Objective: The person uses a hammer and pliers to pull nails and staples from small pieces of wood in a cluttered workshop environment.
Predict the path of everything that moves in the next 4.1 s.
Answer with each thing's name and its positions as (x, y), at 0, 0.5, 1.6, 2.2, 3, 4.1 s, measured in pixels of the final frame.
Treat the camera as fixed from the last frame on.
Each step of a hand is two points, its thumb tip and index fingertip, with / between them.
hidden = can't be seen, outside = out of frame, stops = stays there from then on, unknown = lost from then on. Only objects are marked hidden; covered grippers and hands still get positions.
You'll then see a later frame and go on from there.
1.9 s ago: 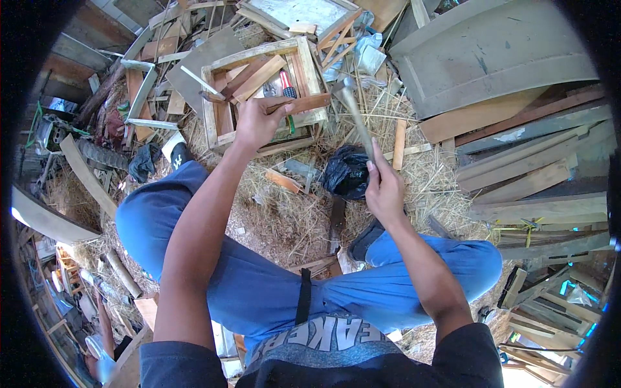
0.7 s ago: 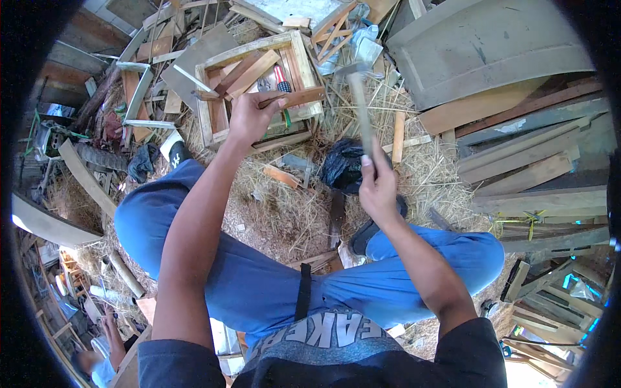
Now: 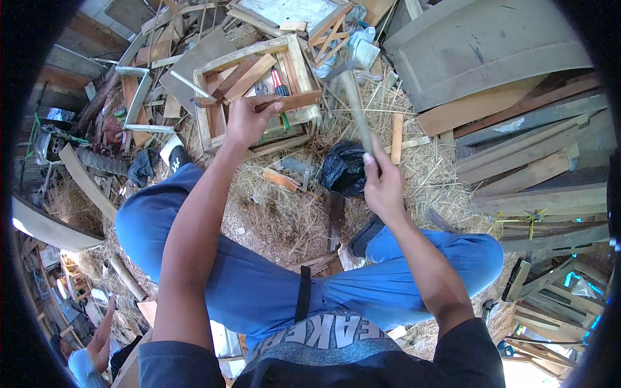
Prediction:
wooden-handled claw hammer: (358, 114) (348, 120) (339, 120) (337, 126) (341, 124) (260, 97)
flat reddish-brown wood slat: (288, 102) (287, 103) (287, 96) (287, 93) (290, 91) (211, 70)
left hand: (281, 102)/(279, 93) (281, 101)/(278, 92) (279, 86)/(275, 83) (286, 81)/(283, 77) (281, 79)/(284, 75) (186, 76)/(196, 75)
right hand: (369, 156)/(373, 130) (367, 158)/(368, 127) (373, 162)/(368, 133) (374, 168)/(364, 142) (377, 167)/(366, 139) (281, 100)/(285, 82)

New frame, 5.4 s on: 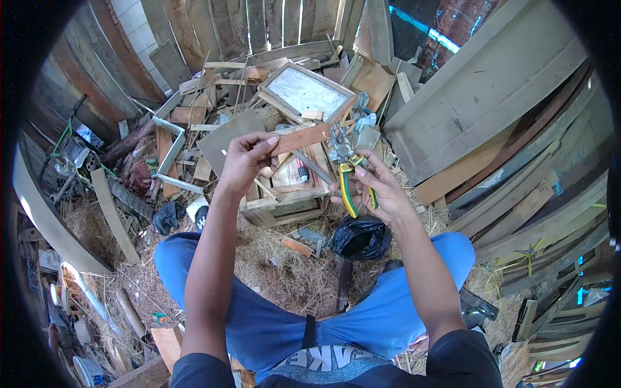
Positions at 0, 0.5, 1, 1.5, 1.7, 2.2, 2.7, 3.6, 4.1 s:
green and yellow pliers: (350, 170) (348, 171) (346, 176) (347, 181) (347, 186) (346, 187) (346, 195) (342, 201) (338, 191)
flat reddish-brown wood slat: (296, 140) (301, 143) (302, 145) (302, 150) (302, 155) (310, 160) (303, 168) (305, 177) (283, 169)
left hand: (273, 137)/(279, 138) (283, 136)/(290, 137) (282, 140)/(290, 139) (289, 144)/(294, 145) (305, 156)/(295, 159) (314, 165)/(297, 163) (308, 172)/(292, 169) (308, 170)/(292, 175) (275, 158)/(263, 174)
right hand: (359, 164)/(351, 150) (363, 167)/(351, 154) (358, 174)/(346, 156) (353, 185)/(336, 164) (356, 183)/(334, 170) (352, 173)/(339, 189) (341, 195)/(337, 196) (334, 197)/(334, 209) (326, 200)/(332, 190)

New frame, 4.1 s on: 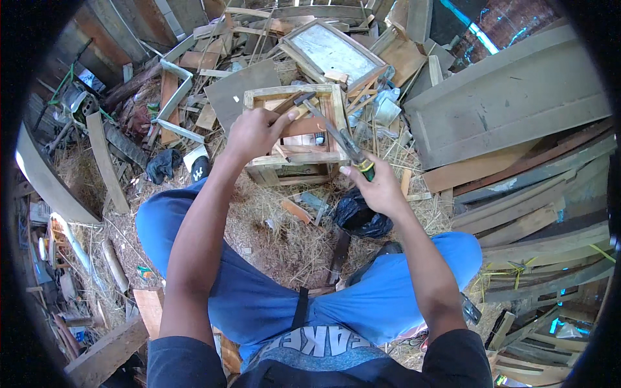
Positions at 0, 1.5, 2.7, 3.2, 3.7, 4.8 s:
green and yellow pliers: (360, 161) (310, 148) stops
flat reddish-brown wood slat: (301, 126) (277, 121) (371, 86) (375, 101) (395, 84) (353, 69)
joined pale and brown wood strips: (283, 105) (283, 105) (257, 80) (250, 91) (250, 88) (221, 82)
left hand: (294, 113)/(276, 128) (271, 132)/(271, 125) (260, 67)/(258, 67) (257, 61)/(254, 67) (252, 57)/(254, 63) (224, 67)/(224, 55)
right hand: (344, 168)/(350, 159) (302, 119)/(301, 110) (403, 99)/(398, 97) (422, 108)/(414, 108) (444, 108)/(437, 105) (406, 89)/(400, 84)

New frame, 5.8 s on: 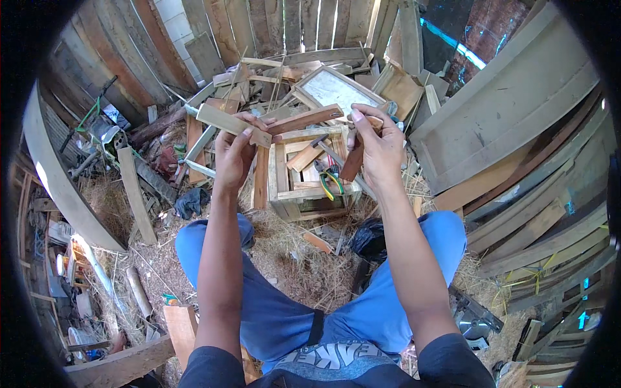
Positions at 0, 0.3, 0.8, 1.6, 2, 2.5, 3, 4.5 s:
green and yellow pliers: (328, 180) (328, 180) (328, 180) (328, 180) (335, 185) (344, 191) (348, 147) (329, 185)
flat reddish-brown wood slat: (356, 155) (360, 156) (352, 152) (311, 161) (297, 163) (309, 165) stops
joined pale and brown wood strips: (266, 136) (272, 136) (307, 161) (279, 181) (280, 179) (289, 175) (269, 177) (271, 176)
left hand: (250, 126)/(255, 115) (255, 125)/(261, 115) (250, 125)/(232, 127) (287, 147)/(288, 149) (289, 142)/(287, 148) (303, 136)/(302, 143) (309, 137)/(313, 148) (325, 176)/(323, 164)
right hand: (356, 111)/(353, 105) (354, 114)/(351, 109) (349, 122)/(349, 121) (336, 145)/(336, 147) (324, 173)/(331, 165) (352, 175)/(355, 178) (365, 150)/(356, 143) (322, 203)/(323, 204)

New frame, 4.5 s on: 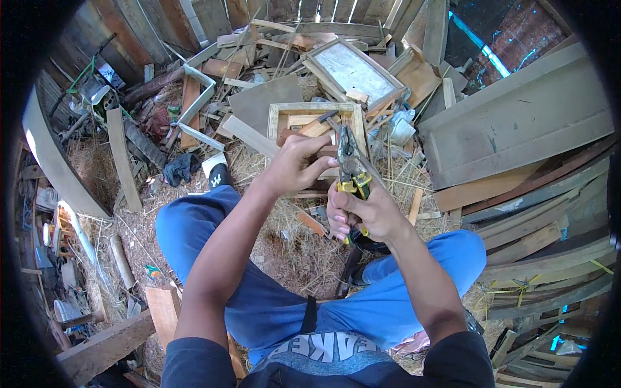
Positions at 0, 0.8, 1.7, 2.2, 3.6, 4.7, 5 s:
green and yellow pliers: (353, 179) (328, 165) (335, 158) (335, 159) (339, 159) (330, 153) (324, 150)
joined pale and brown wood strips: (275, 153) (258, 150) (266, 171) (266, 171) (284, 179) stops
left hand: (337, 160)/(336, 146) (312, 159)/(311, 144) (300, 130)/(297, 145) (305, 125)/(305, 145) (316, 142)/(316, 142) (312, 141)/(306, 147) (309, 137)/(303, 141)
right hand: (335, 194)/(334, 195) (316, 182)/(321, 166) (332, 162)/(330, 164) (335, 168)/(332, 166) (342, 162)/(346, 153) (335, 158)/(342, 155) (340, 149)/(334, 156)

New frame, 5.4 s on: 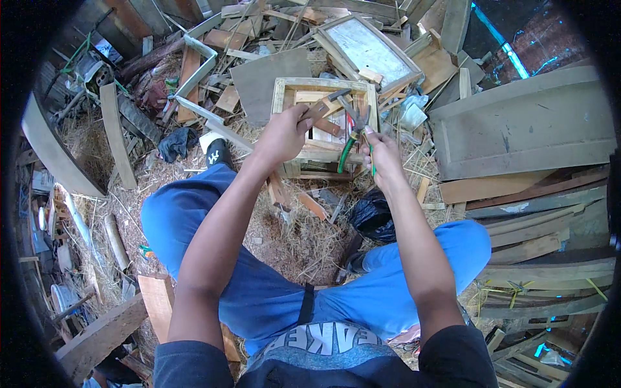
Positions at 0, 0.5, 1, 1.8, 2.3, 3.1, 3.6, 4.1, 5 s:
wooden-handled claw hammer: (352, 113) (352, 113) (352, 113) (359, 124) (355, 128) (338, 185) (341, 178) (340, 178) (312, 185)
green and yellow pliers: (357, 139) (340, 144) stops
joined pale and brown wood strips: (272, 157) (263, 156) (284, 129) (287, 102) (286, 116) (309, 110) (292, 111) (289, 112) (289, 123)
left hand: (310, 118)/(306, 110) (318, 131)/(322, 125) (266, 50)/(284, 52) (279, 69)/(273, 74) (291, 86)/(284, 89) (322, 84)/(312, 88) (299, 78)/(298, 85) (285, 78)/(296, 88) (281, 93)/(290, 105)
right hand: (370, 125)/(364, 134) (341, 116)/(344, 109) (349, 125)/(343, 125) (368, 130)/(371, 128) (366, 148)/(368, 148) (353, 207)/(357, 213) (351, 200)/(352, 207) (349, 199)/(352, 209) (336, 204)/(338, 204)

